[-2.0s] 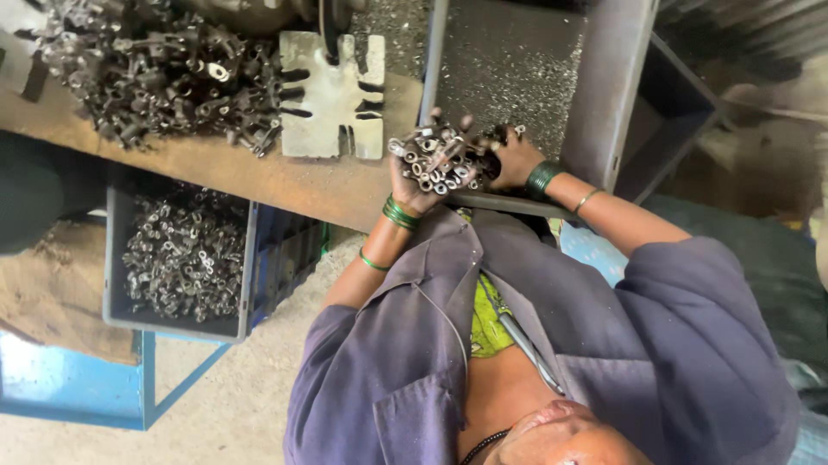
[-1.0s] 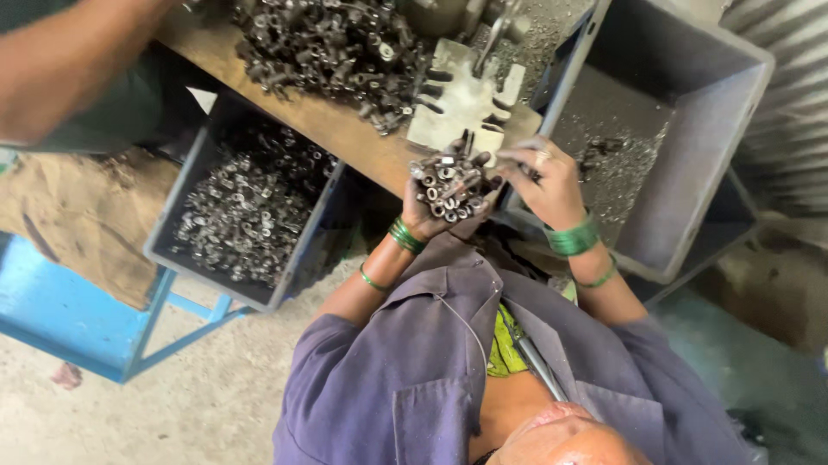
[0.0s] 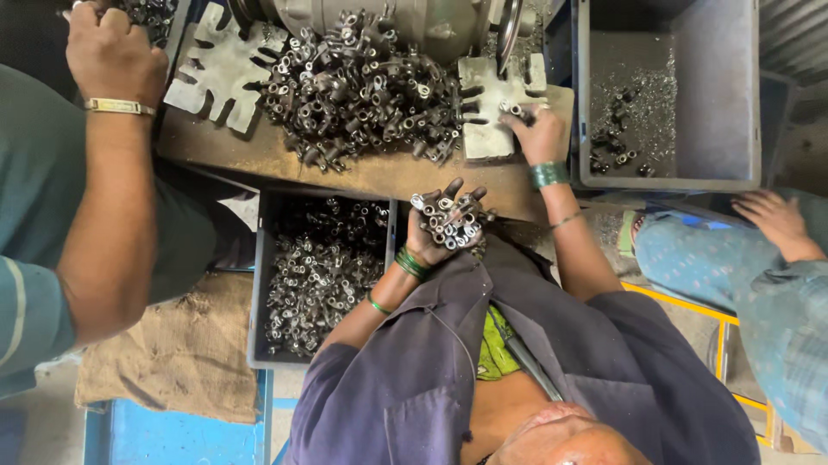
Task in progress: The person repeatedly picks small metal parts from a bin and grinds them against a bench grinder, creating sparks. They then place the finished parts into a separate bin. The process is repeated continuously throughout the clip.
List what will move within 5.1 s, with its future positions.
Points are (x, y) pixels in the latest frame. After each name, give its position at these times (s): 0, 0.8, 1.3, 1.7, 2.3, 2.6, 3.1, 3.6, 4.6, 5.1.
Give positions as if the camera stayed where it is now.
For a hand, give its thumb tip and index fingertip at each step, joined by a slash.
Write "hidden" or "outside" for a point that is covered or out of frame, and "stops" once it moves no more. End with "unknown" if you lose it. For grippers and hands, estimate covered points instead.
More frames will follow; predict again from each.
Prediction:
handful of small metal parts: (452, 220) (443, 212) (446, 205) (445, 214) (433, 230) (448, 223) (447, 228) (447, 234) stops
small metal part with ring holes: (514, 111) (522, 74) (523, 59) (527, 65) hidden hidden hidden hidden hidden hidden
small metal part with ring holes: hidden hidden hidden hidden hidden (419, 212) (430, 207) (511, 95) (511, 78) (473, 165)
left hand: (437, 190)/(459, 180) (424, 186)/(447, 171) (423, 183)/(448, 165) (425, 192)/(447, 174) (410, 209)/(431, 198) (417, 203)/(447, 195) (420, 200)/(448, 197) (426, 203)/(449, 202) (418, 203)/(440, 201) (420, 210)/(444, 193)
right hand: (506, 117)/(521, 107) (520, 85)/(535, 80) (524, 75)/(537, 67) (525, 77)/(536, 69) (426, 210)/(418, 191) (416, 217)/(412, 209) (427, 193)/(420, 184) (512, 106)/(525, 103) (507, 84)/(526, 87) (464, 169)/(465, 157)

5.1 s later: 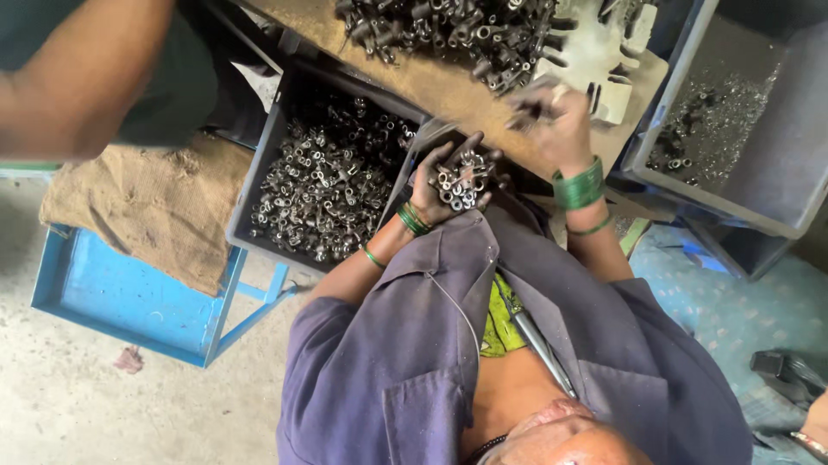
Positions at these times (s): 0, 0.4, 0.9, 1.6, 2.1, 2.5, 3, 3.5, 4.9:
small metal part with ring holes: hidden (467, 179) (580, 60) (604, 32) (610, 20) (609, 23) (523, 87) hidden hidden
small metal part with ring holes: hidden hidden hidden hidden hidden hidden hidden (476, 152) (616, 37)
left hand: (449, 143)/(481, 134) (451, 146)/(478, 148) (445, 144)/(478, 137) (444, 145)/(473, 140) (440, 148)/(470, 140) (442, 147)/(475, 138) (440, 143)/(473, 127) (444, 137)/(476, 123) (435, 151)/(462, 144)
right hand: (513, 115)/(519, 101) (469, 197)/(465, 178) (568, 74)/(580, 59) (597, 43)/(615, 46) (605, 33)/(623, 36) (603, 31)/(621, 37) (523, 89)/(530, 78) (475, 171)/(482, 161) (611, 48)/(627, 51)

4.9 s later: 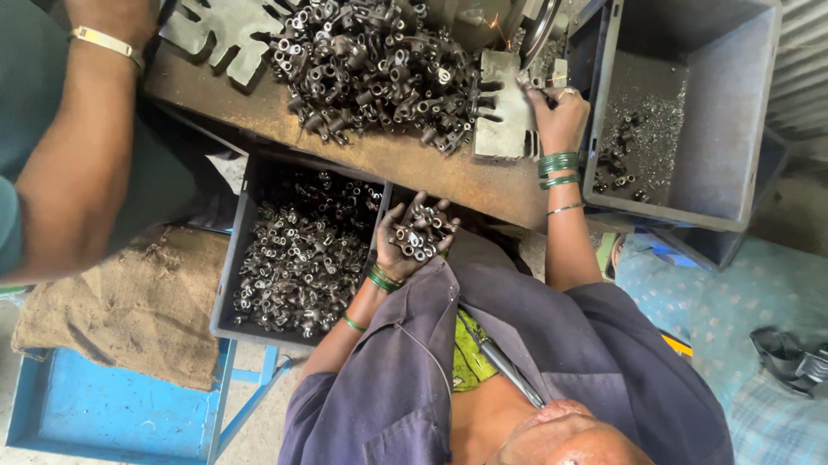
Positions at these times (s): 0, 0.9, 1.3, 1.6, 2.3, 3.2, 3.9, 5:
small metal part with ring holes: hidden hidden hidden (429, 206) (537, 102) (536, 73) (542, 77) hidden
left hand: (400, 204)/(423, 193) (406, 200)/(430, 186) (406, 195)/(433, 176) (404, 195)/(433, 183) (405, 205)/(429, 192) (397, 203)/(421, 188) (405, 207)/(437, 191) (397, 206)/(424, 185)
right hand: (531, 92)/(545, 92) (534, 82)/(549, 86) (442, 204)/(445, 182) (429, 216)/(429, 199) (525, 111)/(549, 104) (530, 79)/(548, 81) (531, 80)/(544, 82) (494, 115)/(508, 95)

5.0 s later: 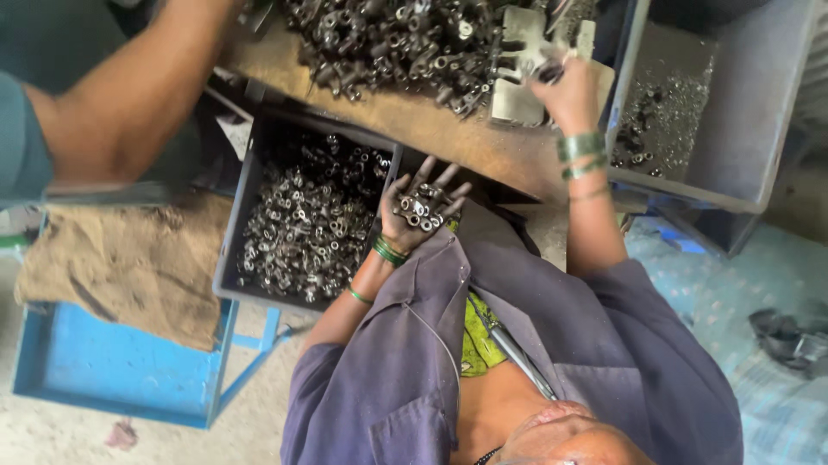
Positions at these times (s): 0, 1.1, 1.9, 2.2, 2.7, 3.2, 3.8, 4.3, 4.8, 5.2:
handful of small metal parts: (422, 208) (419, 205) (427, 178) (420, 165) (448, 202) (526, 235) (609, 268) (635, 287) (609, 262) (608, 266)
small metal part with ring holes: (541, 71) (574, 52) (588, 22) (592, 2) hidden hidden hidden hidden hidden hidden
left hand: (405, 176)/(434, 155) (402, 174)/(425, 160) (404, 154)/(426, 140) (401, 136)/(424, 118) (435, 167)/(462, 156) (548, 202)/(570, 209) (626, 246)/(639, 252) (658, 260)/(661, 272) (625, 246)/(627, 249) (622, 243)/(626, 242)
right hand: (511, 85)/(528, 64) (563, 64)/(577, 66) (574, 32)/(591, 35) (575, 8)/(599, 17) (457, 164)/(470, 146) (552, 234)/(558, 228) (657, 273)/(658, 266) (662, 275)/(662, 266) (631, 273)/(633, 266) (632, 273)/(628, 265)

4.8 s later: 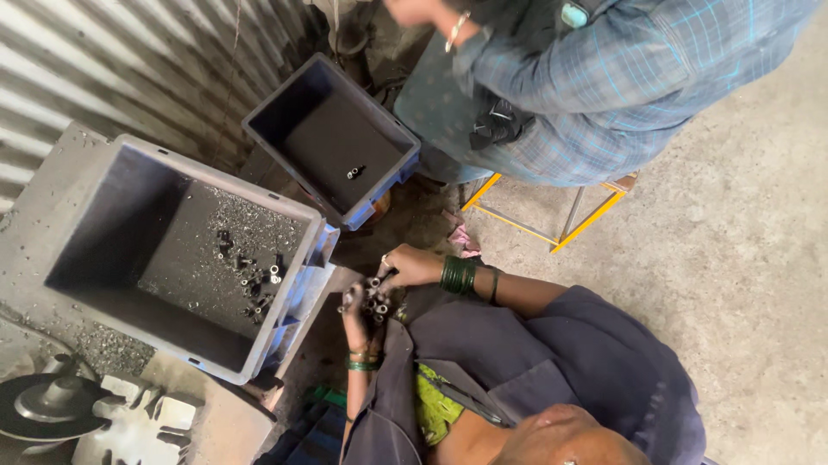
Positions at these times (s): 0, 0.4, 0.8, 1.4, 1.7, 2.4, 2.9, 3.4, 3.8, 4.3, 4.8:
handful of small metal parts: (371, 304) (373, 309) (356, 336) (301, 404) (278, 445) (264, 454) (261, 453) (269, 443) (249, 457) (264, 457) outside
small metal part with ring holes: (376, 280) (381, 279) (348, 281) (249, 321) (187, 342) (144, 361) (138, 366) (151, 384) hidden hidden hidden
small metal part with ring holes: hidden hidden hidden hidden (254, 436) (252, 437) (250, 436) (261, 424) (231, 455) (148, 360) (145, 362)
left hand: (358, 288)/(362, 284) (350, 300)/(356, 285) (327, 323)/(338, 309) (277, 402)/(276, 380) (274, 437)/(253, 421) (261, 448)/(254, 431) (250, 451)/(245, 430) (261, 441)/(254, 426) (244, 447)/(233, 441) (243, 454)/(242, 446) outside/(240, 446)
right hand: (383, 289)/(382, 276) (384, 288)/(381, 280) (362, 278)/(360, 286) (256, 323)/(255, 323) (194, 348)/(188, 338) (146, 371)/(154, 347) (138, 374)/(144, 352) (151, 397)/(156, 380) outside (155, 370)/(166, 345) (143, 376)/(150, 353)

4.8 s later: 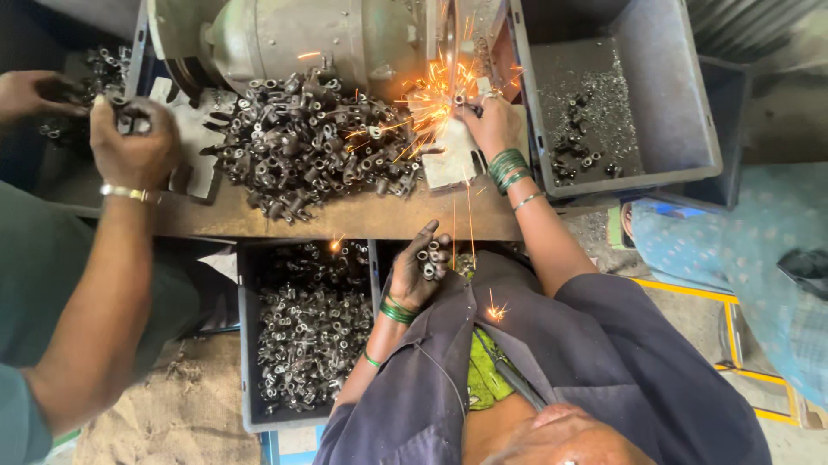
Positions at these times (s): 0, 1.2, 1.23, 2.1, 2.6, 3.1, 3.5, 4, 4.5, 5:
handful of small metal parts: (433, 258) (501, 279) (503, 280) (580, 262) (608, 256) (593, 245) (588, 231) (446, 239) (447, 234) (456, 214)
small metal part with ring holes: hidden hidden hidden hidden hidden hidden (596, 233) (511, 128) (459, 104) (452, 97)
left hand: (427, 234)/(436, 223) (511, 261)/(526, 252) (514, 263)/(529, 254) (595, 246)/(604, 234) (619, 236)/(624, 224) (606, 244)/(607, 222) (592, 253)/(583, 194) (441, 219)/(438, 207) (445, 223)/(440, 202) (467, 223)/(463, 193)
right hand: (453, 108)/(468, 101) outside outside outside outside (668, 244)/(677, 200) (588, 248)/(582, 234) (509, 143)/(508, 138) (458, 116)/(472, 108) (452, 107)/(468, 100)

